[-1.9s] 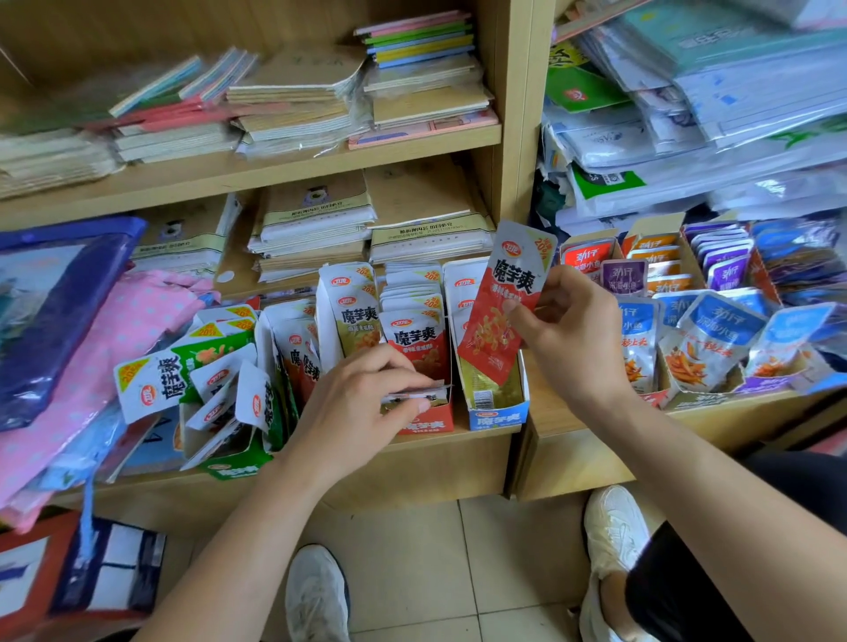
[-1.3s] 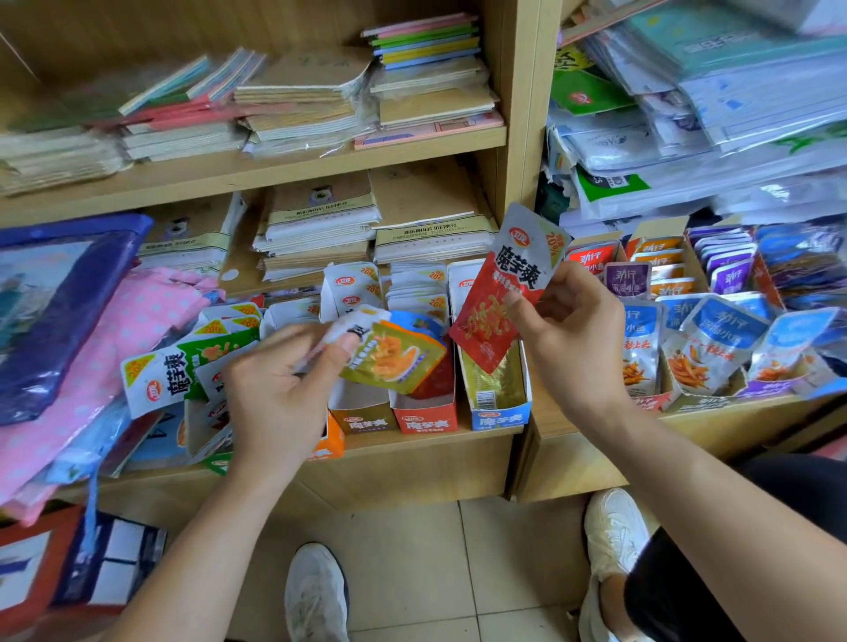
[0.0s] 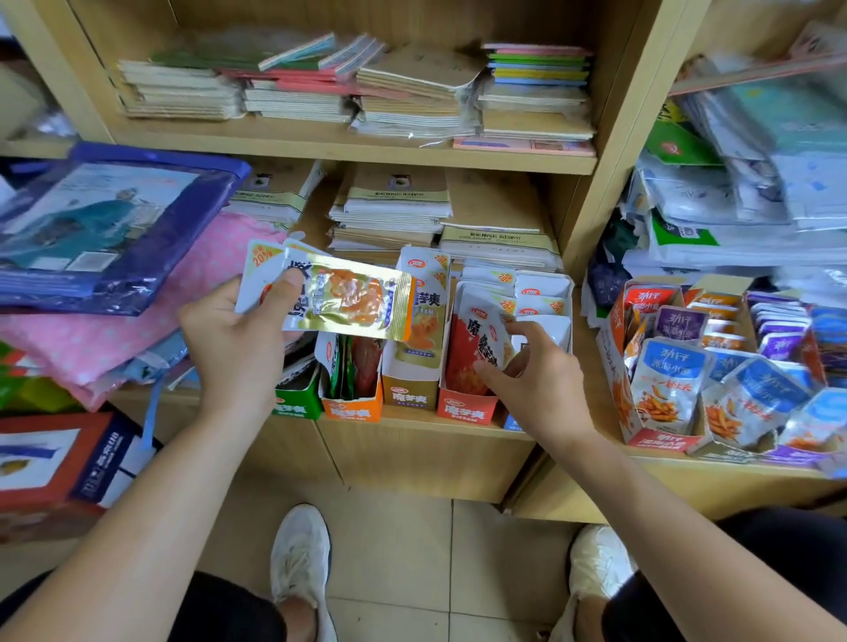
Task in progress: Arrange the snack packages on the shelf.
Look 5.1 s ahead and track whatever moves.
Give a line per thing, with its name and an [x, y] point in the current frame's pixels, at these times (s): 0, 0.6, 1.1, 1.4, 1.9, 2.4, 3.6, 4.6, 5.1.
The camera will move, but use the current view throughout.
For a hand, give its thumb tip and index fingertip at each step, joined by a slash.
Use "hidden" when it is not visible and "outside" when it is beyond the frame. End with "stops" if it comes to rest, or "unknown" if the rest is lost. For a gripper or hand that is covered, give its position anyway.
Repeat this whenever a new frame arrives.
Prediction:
olive-yellow snack packet: [337, 294] [418, 385] [467, 366] [459, 363] [454, 388] [410, 338] [385, 290] [408, 320] [408, 320]
orange snack packet: [408, 307] [462, 476] [475, 452] [466, 447] [459, 480] [477, 399] [499, 346] [440, 363] [268, 280]
blue snack packet: hidden [475, 483] [488, 468] [477, 463] [471, 502] [467, 483] [477, 424] [484, 393] [458, 376]
blue snack packet: hidden hidden hidden hidden [477, 515] [493, 500] [490, 443] [480, 473] [459, 454]
left hand: [292, 267]/[296, 270] [405, 357]/[403, 361] [358, 349]/[350, 311] [303, 353]/[314, 326] [455, 390]/[426, 340] [398, 332]/[371, 310] [397, 311]/[376, 246] [446, 350]/[425, 315] [264, 275]/[227, 270]
right hand: [479, 358]/[507, 322] [431, 439]/[438, 381] [464, 398]/[480, 381] [455, 395]/[470, 382] [450, 431]/[463, 410] [469, 439]/[483, 416] [487, 376]/[510, 363] [447, 408]/[476, 391] [445, 386]/[463, 382]

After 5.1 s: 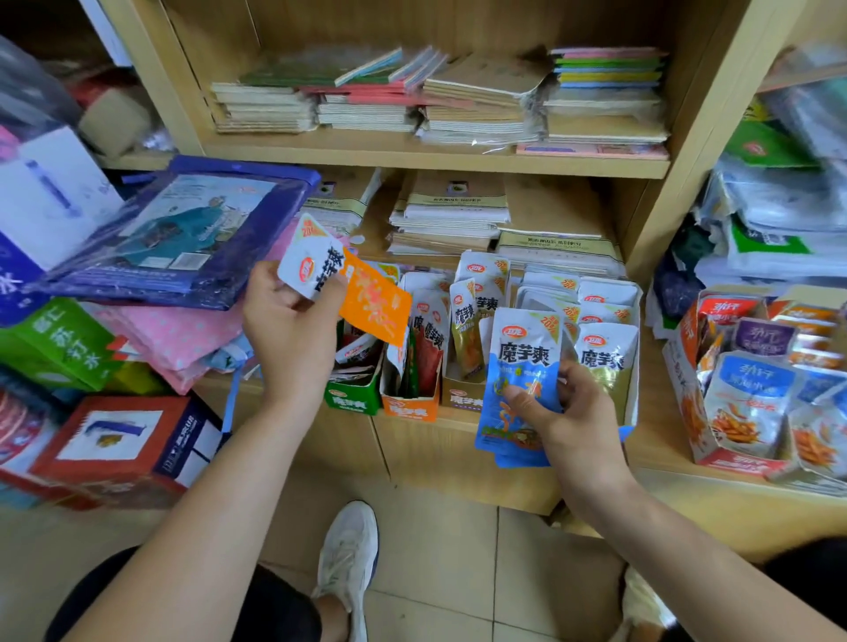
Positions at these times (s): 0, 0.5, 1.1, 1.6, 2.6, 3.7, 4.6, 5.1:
orange snack packet: [347, 281] [416, 311] [452, 333] stops
blue snack packet: [520, 380] [529, 381] [532, 384] [531, 385] [547, 390] [556, 403] [558, 441] [602, 472]
blue snack packet: [520, 458] [529, 458] [533, 462] [534, 464] [512, 378] [532, 468] hidden hidden
green snack packet: hidden hidden hidden [401, 366] [401, 349] [437, 375] [520, 366] [537, 408]
green snack packet: hidden hidden hidden hidden [402, 362] [501, 387] [547, 396] [588, 419]
olive-yellow snack packet: hidden hidden hidden hidden hidden [496, 315] [511, 337] [523, 348]
left hand: [341, 276]/[310, 270] [419, 310]/[408, 263] [448, 292]/[432, 266] [422, 367]/[418, 332] [417, 354]/[389, 324] [471, 382]/[476, 371] [516, 412]/[527, 378] [463, 342]/[453, 306]
right hand: [508, 389]/[525, 387] [516, 389]/[530, 378] [520, 388]/[535, 378] [519, 391]/[535, 377] [531, 396]/[537, 397] [518, 395]/[513, 367] [549, 392]/[526, 367] [548, 391]/[551, 366]

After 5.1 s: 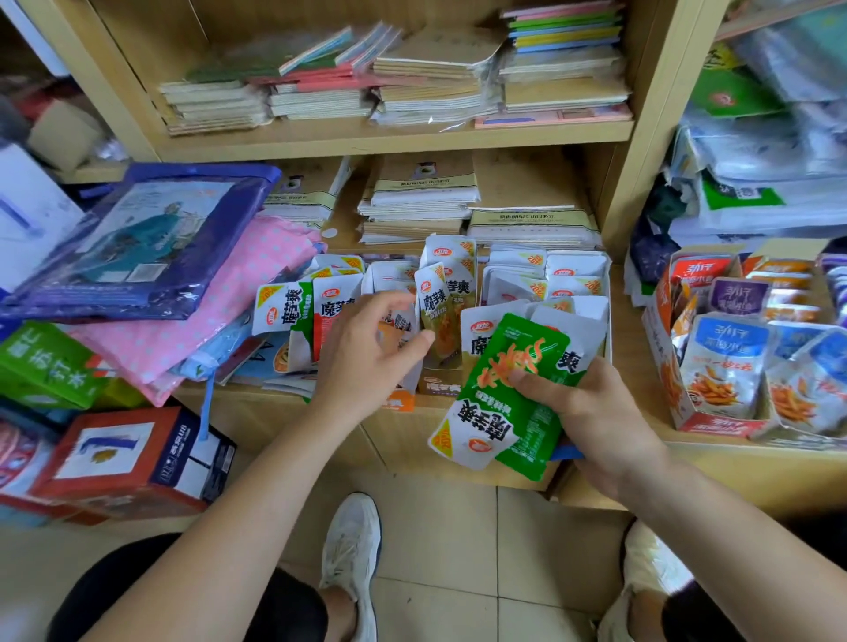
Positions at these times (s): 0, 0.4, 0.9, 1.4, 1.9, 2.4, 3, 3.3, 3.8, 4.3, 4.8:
blue snack packet: [566, 450] [561, 449] [542, 451] [539, 475] hidden hidden hidden hidden hidden hidden hidden
green snack packet: [500, 390] [490, 400] [478, 402] [487, 474] [587, 451] [592, 447] [489, 434] [489, 436] [488, 426] [486, 426] [480, 426]
green snack packet: [551, 397] [541, 400] [527, 399] [516, 401] [657, 408] [666, 403] [544, 391] [542, 389] [541, 385] [538, 389] [530, 390]
olive-yellow snack packet: [482, 331] [471, 338] [456, 339] [514, 344] [577, 349] [587, 336] [477, 335] [476, 338] [476, 331] [475, 334] [467, 335]
red snack packet: hidden [367, 356] [355, 312] [457, 411] [449, 313] [515, 342] hidden hidden hidden hidden hidden
left hand: [425, 329]/[413, 294] [365, 343]/[362, 311] [336, 308]/[336, 290] [435, 363]/[429, 319] [420, 288]/[407, 258] [505, 348]/[509, 303] [391, 322]/[396, 273] [394, 319]/[403, 288] [371, 322]/[381, 301] [396, 327]/[401, 310] [373, 376]/[366, 360]
right hand: [509, 373]/[513, 346] [498, 381]/[506, 350] [483, 382]/[490, 355] [485, 396]/[480, 377] [613, 403]/[622, 381] [621, 396]/[638, 375] [507, 389]/[522, 368] [506, 392]/[520, 371] [505, 383]/[518, 359] [502, 382]/[515, 359] [495, 382]/[505, 363]

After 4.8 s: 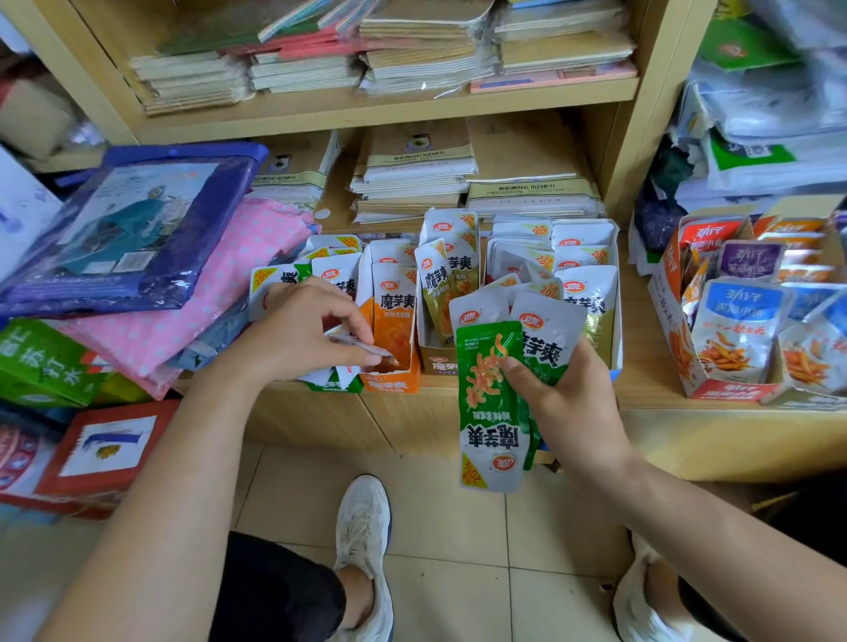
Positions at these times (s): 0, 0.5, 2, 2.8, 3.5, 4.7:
green snack packet: [492, 404] [520, 395] [416, 355] [253, 297] [301, 295] hidden
green snack packet: [543, 364] [577, 352] [481, 404] [439, 360] [449, 351] [609, 356]
olive-yellow snack packet: [475, 311] [506, 297] [474, 298] [408, 302] [416, 294] [574, 288]
red snack packet: [335, 299] [335, 299] [335, 299] [335, 299] [335, 299] [444, 277]
left hand: [379, 358]/[371, 342] [405, 294]/[408, 262] [423, 358]/[413, 329] [223, 296]/[218, 261] [306, 304]/[291, 283] [401, 263]/[392, 262]
right hand: [506, 358]/[515, 338] [537, 351]/[554, 325] [456, 364]/[462, 332] [414, 321]/[436, 292] [426, 313]/[445, 285] [580, 312]/[613, 280]

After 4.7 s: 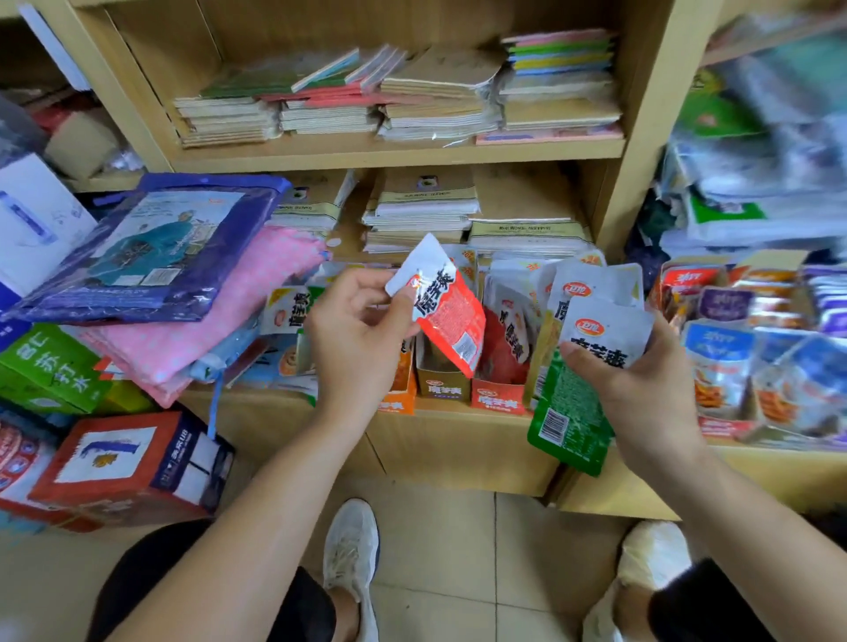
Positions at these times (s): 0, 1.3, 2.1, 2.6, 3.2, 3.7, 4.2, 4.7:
blue snack packet: hidden hidden hidden [472, 343] [468, 378] [491, 335] [680, 324] [595, 336]
blue snack packet: hidden hidden hidden hidden hidden [447, 304] [633, 310] [546, 301]
green snack packet: [589, 384] [464, 394] [438, 381] [260, 272] hidden hidden [317, 316] [317, 316]
olive-yellow snack packet: [559, 320] [433, 328] [412, 322] [434, 346] [438, 343] [373, 304] [471, 264] [409, 268]
red snack packet: [441, 304] hidden hidden hidden hidden hidden [516, 337] [516, 337]
green snack packet: [294, 310] [322, 328] hidden hidden hidden hidden hidden hidden
left hand: [404, 290]/[396, 289] [316, 321]/[315, 295] [446, 406]/[406, 303] [260, 279]/[246, 285] [356, 332]/[347, 328] [376, 318]/[369, 321] [453, 274]/[452, 299] [427, 303]/[404, 298]
right hand: [562, 343]/[593, 315] [438, 362]/[459, 330] [423, 346]/[432, 321] [429, 345]/[445, 321] [430, 342]/[443, 326] [471, 325]/[487, 319] [658, 306]/[684, 313] [574, 320]/[584, 312]

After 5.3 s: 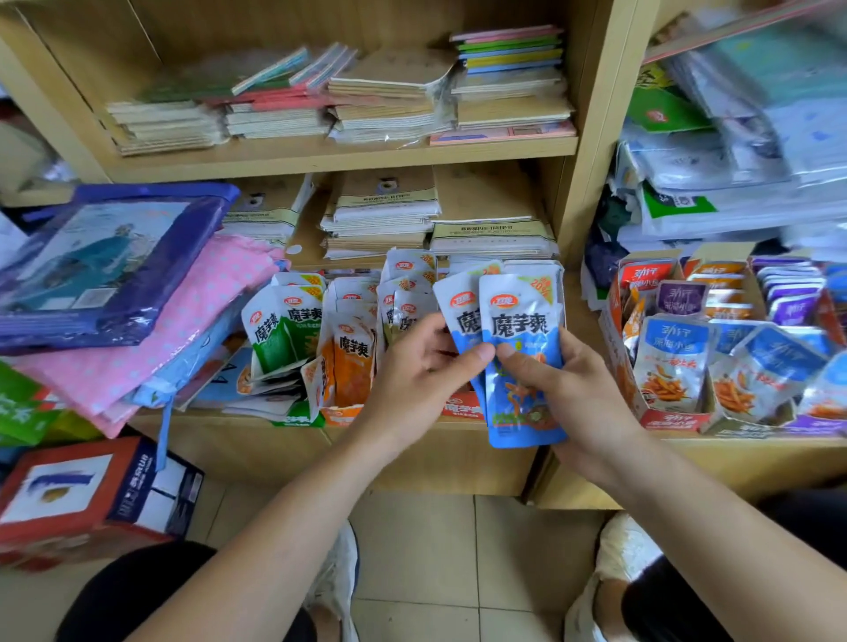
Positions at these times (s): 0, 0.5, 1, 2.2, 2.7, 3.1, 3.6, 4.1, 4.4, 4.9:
blue snack packet: [521, 360] [619, 314] [667, 348] [702, 337] [714, 327] [719, 330] [717, 328] [726, 314] [722, 307] [727, 312]
blue snack packet: [466, 331] [405, 281] [614, 359] [648, 346] [655, 339] [661, 345] [658, 342] [661, 328] [652, 326] [661, 332]
olive-yellow snack packet: [535, 348] [535, 348] [535, 348] [545, 387] [538, 378] [537, 366] [534, 393] [522, 397] [533, 380] [538, 371]
left hand: [487, 350]/[478, 329] [398, 286]/[402, 273] [559, 323]/[540, 300] [554, 400]/[551, 372] [538, 368]/[531, 358] [545, 352]/[535, 325] [526, 398]/[539, 384] [519, 403]/[535, 390] [543, 388]/[538, 366] [554, 361]/[536, 336]
right hand: [502, 350]/[496, 337] [621, 299]/[621, 310] [621, 342]/[632, 354] [653, 326]/[668, 343] [660, 323]/[674, 339] [666, 329]/[675, 325] [662, 328]/[672, 323] [662, 316]/[680, 320] [656, 315]/[668, 308] [664, 322]/[674, 310]

